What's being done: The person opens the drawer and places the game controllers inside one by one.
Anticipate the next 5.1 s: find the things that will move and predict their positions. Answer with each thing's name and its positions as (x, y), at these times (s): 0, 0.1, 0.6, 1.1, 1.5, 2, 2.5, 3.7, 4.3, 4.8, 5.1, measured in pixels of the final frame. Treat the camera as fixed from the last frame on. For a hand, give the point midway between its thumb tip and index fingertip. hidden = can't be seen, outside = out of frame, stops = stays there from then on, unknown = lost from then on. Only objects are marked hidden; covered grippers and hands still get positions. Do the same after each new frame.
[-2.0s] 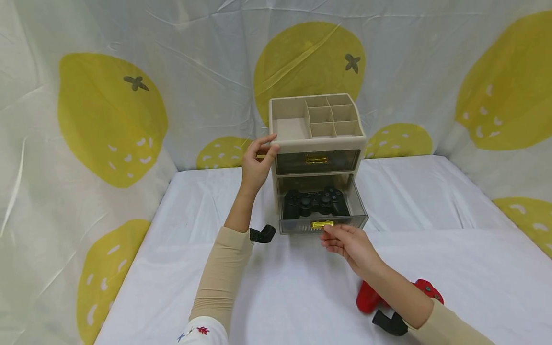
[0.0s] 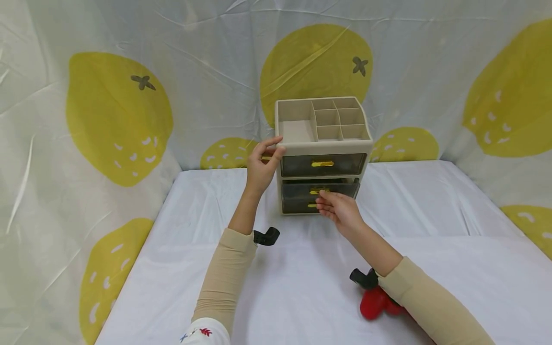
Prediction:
translucent gray drawer with gold handle: (314, 206) (314, 206) (314, 206) (314, 206) (315, 204) (316, 205) (318, 210) (321, 224) (322, 230) stops
right hand: (326, 194) (325, 193) (325, 188) (330, 198) (329, 204) (326, 203) (327, 211) (332, 231) (334, 241) stops

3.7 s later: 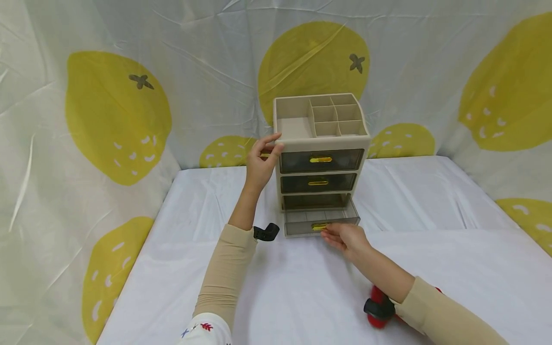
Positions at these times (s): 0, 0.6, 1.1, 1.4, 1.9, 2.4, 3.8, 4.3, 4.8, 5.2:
red game controller: (381, 301) (381, 301) (381, 301) (381, 301) (381, 301) (381, 301) hidden (418, 305) (420, 284) (417, 257)
right hand: (331, 227) (332, 237) (332, 239) (333, 240) (375, 244) (444, 264) unknown

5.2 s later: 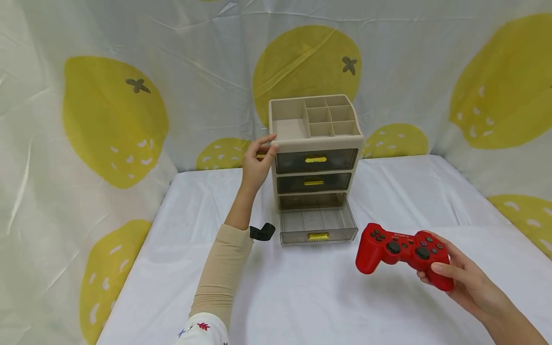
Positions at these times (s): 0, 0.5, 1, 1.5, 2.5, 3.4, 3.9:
red game controller: (406, 249) (360, 212) (332, 203) (315, 202) (309, 208) (311, 215) (311, 217)
right hand: (436, 248) (388, 209) (357, 198) (338, 196) (328, 201) (333, 212) (334, 203)

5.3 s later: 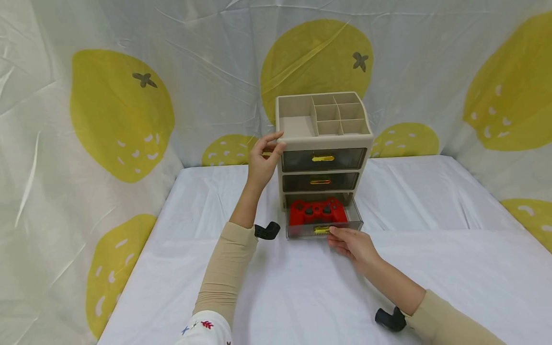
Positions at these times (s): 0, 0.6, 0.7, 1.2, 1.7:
translucent gray drawer with gold handle: (323, 224) (319, 210) (319, 209) (318, 205) (316, 202)
red game controller: (317, 211) (315, 202) (314, 201) (314, 198) (310, 201)
right hand: (334, 230) (330, 211) (331, 210) (330, 206) (328, 202)

